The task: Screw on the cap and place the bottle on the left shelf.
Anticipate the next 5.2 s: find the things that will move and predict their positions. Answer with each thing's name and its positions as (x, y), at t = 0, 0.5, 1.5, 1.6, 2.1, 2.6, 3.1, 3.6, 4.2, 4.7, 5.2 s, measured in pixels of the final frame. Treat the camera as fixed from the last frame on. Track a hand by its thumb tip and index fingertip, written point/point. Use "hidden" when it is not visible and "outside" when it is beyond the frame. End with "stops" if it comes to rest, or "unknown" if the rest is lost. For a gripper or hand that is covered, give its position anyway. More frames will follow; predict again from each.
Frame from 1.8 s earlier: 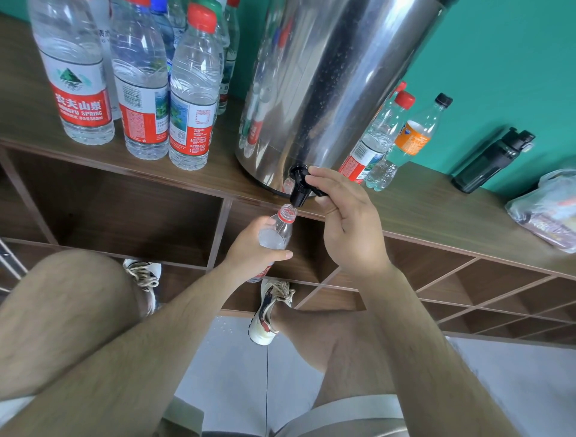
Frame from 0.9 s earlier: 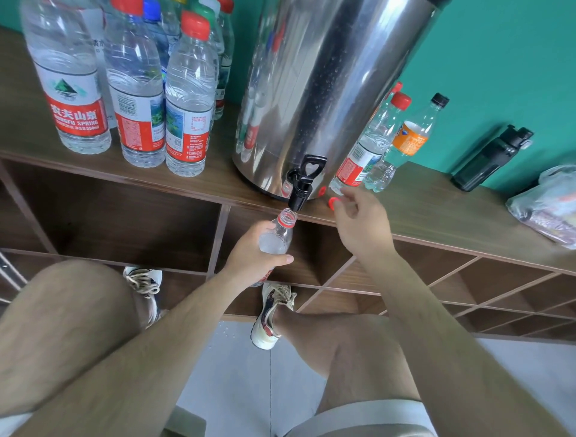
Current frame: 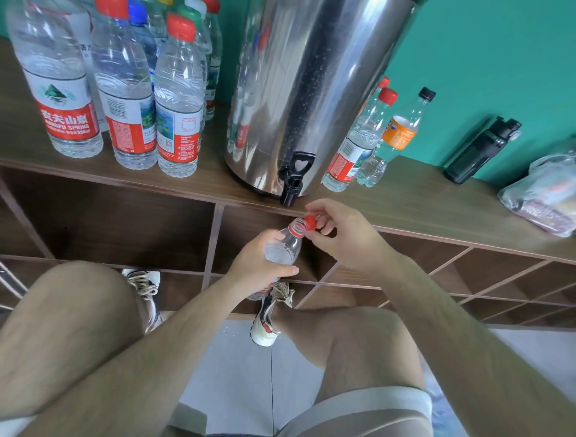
clear water bottle with red label: (278, 257) (292, 265) (323, 258) (339, 241) (426, 179) (483, 171) (443, 173) (436, 170) (559, 85) hidden hidden
red bottle cap: (311, 223) (327, 226) (384, 179) (393, 171) (478, 84) (528, 108) (477, 133) (469, 130) outside hidden hidden
orange-label bottle with black cap: (397, 136) (397, 136) (397, 136) (397, 136) (397, 136) (397, 136) (397, 136) (411, 141) (531, 43) hidden hidden
left hand: (298, 270)/(285, 237) (314, 274)/(307, 239) (348, 257)/(347, 217) (360, 250)/(361, 209) (457, 171)/(422, 134) (512, 148)/(473, 133) (419, 142)/(396, 107) (413, 159)/(400, 145) (525, 93)/(508, 54) unknown
right hand: (309, 232)/(307, 211) (326, 228)/(326, 225) (351, 172)/(381, 200) (363, 154)/(396, 188) (517, 68)/(473, 136) (423, 191)/(452, 179) (409, 183)/(431, 181) (405, 183)/(424, 181) (472, 119)/(491, 107) unknown

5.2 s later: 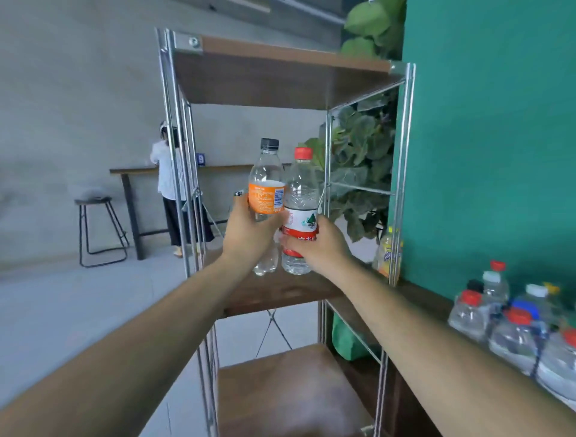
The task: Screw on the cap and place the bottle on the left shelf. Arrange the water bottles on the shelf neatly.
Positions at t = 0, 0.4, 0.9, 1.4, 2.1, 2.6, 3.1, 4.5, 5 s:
clear water bottle with red label: (300, 214) (268, 216) (258, 214) stops
red bottle cap: (303, 153) (268, 171) (256, 171) stops
orange-label bottle with black cap: (266, 200) (242, 200) (222, 202) (227, 207) stops
clear water bottle with red label: outside outside outside outside outside outside outside outside (491, 284)
left hand: (286, 214)/(269, 203) (257, 207)/(242, 202) (237, 245)/(216, 235) (257, 229)/(237, 218) outside/(573, 363) (570, 386)/(568, 355) outside outside (533, 300)/(482, 228)
right hand: (278, 242)/(294, 225) (256, 239)/(272, 224) (248, 248)/(260, 231) (279, 223)/(282, 217) outside outside outside unknown

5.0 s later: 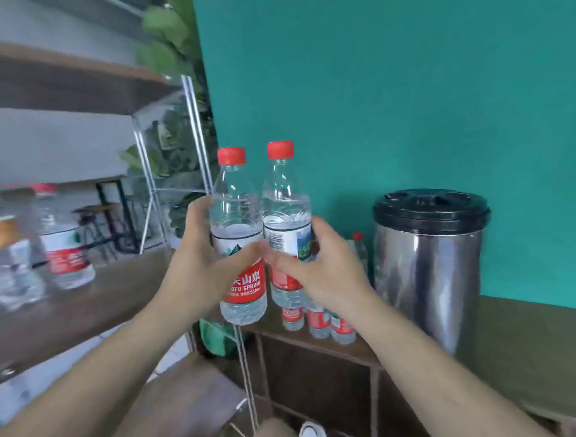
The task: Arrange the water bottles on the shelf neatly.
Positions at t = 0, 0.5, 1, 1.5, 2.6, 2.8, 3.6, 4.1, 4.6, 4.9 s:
clear water bottle with red label: (239, 241) (97, 232) (103, 229) (109, 224) stops
clear water bottle with red label: (287, 230) (142, 217) (149, 221) (140, 218) stops
clear water bottle with red label: (319, 317) (319, 317) (319, 317) (319, 317) (319, 317) (295, 275) (284, 265) (61, 231) (2, 254) outside
clear water bottle with red label: (343, 324) (343, 324) (343, 324) (343, 324) (343, 324) (333, 292) (318, 273) (136, 214) (72, 245) (58, 246)
left hand: (262, 244)/(229, 203) (123, 225)/(75, 201) (124, 226)/(82, 204) (128, 227)/(88, 201) (305, 296)/(305, 284) (316, 292)/(299, 270) (301, 287)/(276, 254) (111, 226)/(46, 177) (42, 246)/outside (31, 284)/outside
right hand: (263, 246)/(283, 220) (112, 229)/(146, 215) (136, 236)/(154, 222) (131, 237)/(146, 222) (327, 300)/(334, 285) (327, 306)/(340, 289) (302, 299)/(321, 281) (113, 243)/(141, 225) (54, 271)/(73, 251) (39, 288)/(62, 254)

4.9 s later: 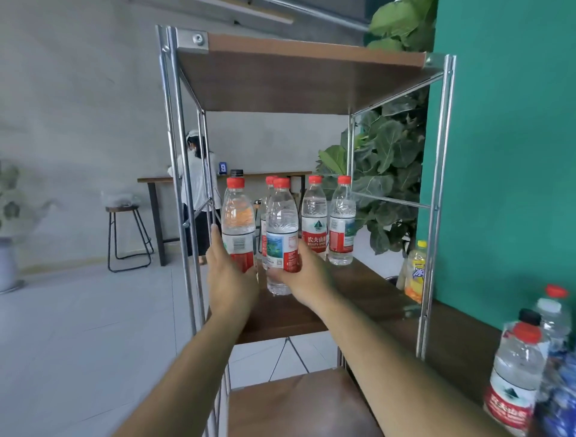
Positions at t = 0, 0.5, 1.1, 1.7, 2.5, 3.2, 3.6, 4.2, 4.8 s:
clear water bottle with red label: (517, 380) (517, 380) (517, 380) (526, 381) (502, 354) (333, 242) (321, 231) stops
green-label bottle with green cap: outside outside outside outside outside (369, 239) (355, 232) stops
white bottle with black cap: (527, 326) (527, 326) (527, 326) (527, 326) (527, 326) (527, 326) (527, 326) (527, 326) (526, 361)
blue drink bottle with blue cap: (563, 396) (563, 396) (563, 396) (563, 396) (563, 396) (563, 396) (563, 396) (563, 396) outside
left hand: (258, 265)/(213, 224) (253, 267)/(222, 230) (268, 266)/(246, 231) (545, 401)/(512, 346) (537, 381)/(489, 333) (354, 246)/(324, 237) (332, 272)/(308, 239) (377, 293)/(371, 266) (538, 379)/(490, 328)
right hand: (263, 271)/(281, 244) (263, 272)/(282, 247) (287, 269)/(298, 253) outside (568, 411)/outside (346, 267)/(370, 248) (342, 269)/(359, 251) (401, 285)/(406, 262) (563, 396)/outside

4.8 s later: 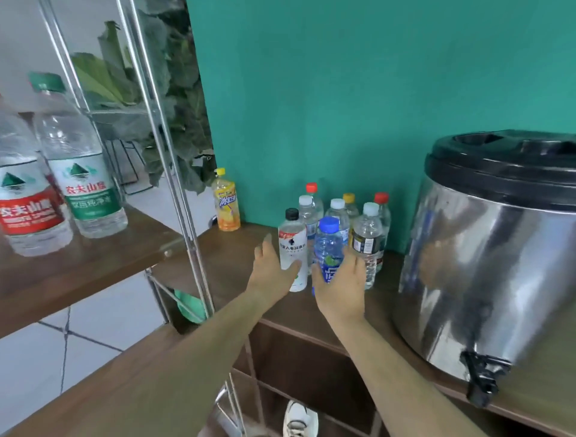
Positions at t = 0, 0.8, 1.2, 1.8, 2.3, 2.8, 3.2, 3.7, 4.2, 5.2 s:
white bottle with black cap: (292, 250) (275, 243) outside outside outside stops
blue drink bottle with blue cap: (328, 255) (321, 238) (98, 162) outside outside stops
blue-label bottle with white cap: (338, 221) (338, 221) (338, 221) (338, 221) (338, 221) (338, 221) (335, 235) (337, 236) (251, 220) (10, 171)
brown-label bottle with white cap: (367, 245) (367, 245) (367, 245) (367, 245) (367, 245) (367, 245) (366, 240) (365, 242) (306, 214) (83, 169)
left hand: (299, 261)/(268, 233) (296, 264)/(271, 239) (33, 213)/outside outside outside (257, 274)/(251, 238) (336, 255)/(331, 241) (347, 256)/(331, 247) (276, 249)/(248, 227) (66, 220)/outside
right hand: (314, 266)/(343, 248) (297, 256)/(327, 241) (22, 191)/(110, 158) outside outside (270, 263)/(282, 231) (348, 257)/(377, 247) (349, 262)/(363, 260) (276, 253)/(302, 238) (80, 221)/(110, 185)

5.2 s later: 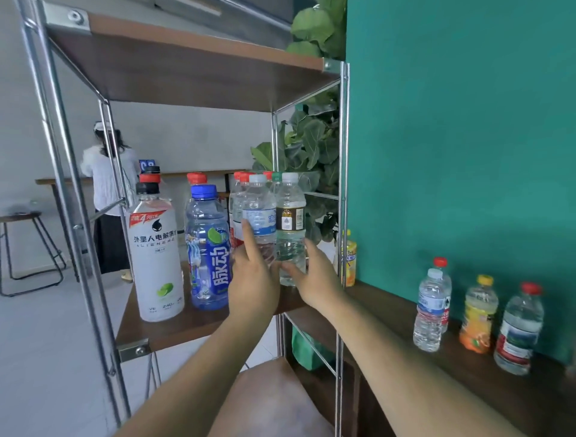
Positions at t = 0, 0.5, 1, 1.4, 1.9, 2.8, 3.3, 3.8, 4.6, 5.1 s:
brown-label bottle with white cap: (290, 229) (293, 247) (293, 247) (293, 247) (293, 247) (293, 247) (293, 247) (293, 247) hidden hidden
blue-label bottle with white cap: (430, 311) (430, 311) (430, 311) (430, 307) (425, 325) (208, 404) (192, 427) (184, 433) hidden hidden
clear water bottle with red label: (519, 329) (519, 329) (519, 329) (523, 320) (498, 333) (249, 393) (230, 411) (228, 421) hidden hidden
clear water bottle with red label: (442, 288) (442, 288) (442, 288) (442, 288) (442, 288) (442, 288) (442, 288) (442, 288) (436, 293) (426, 316)
orange-yellow bottle with yellow cap: (479, 314) (479, 314) (479, 314) (479, 314) (479, 314) (479, 314) (479, 314) (479, 314) (478, 309) (478, 333)
left hand: (277, 260)/(240, 220) (294, 281)/(291, 245) (443, 312)/(437, 286) (451, 321)/(423, 299) (444, 342)/(423, 317) (232, 416)/(203, 393) (213, 434)/(185, 413) outside/(225, 428) (451, 300)/(423, 283) (444, 328)/(422, 313)
right hand: (281, 261)/(296, 239) (313, 265)/(320, 240) (455, 307)/(460, 296) (491, 330)/(546, 331) (470, 339)/(499, 338) (229, 428)/(255, 385) outside/(236, 403) (273, 412)/(281, 390) (464, 313)/(498, 314) (456, 338)/(479, 348)

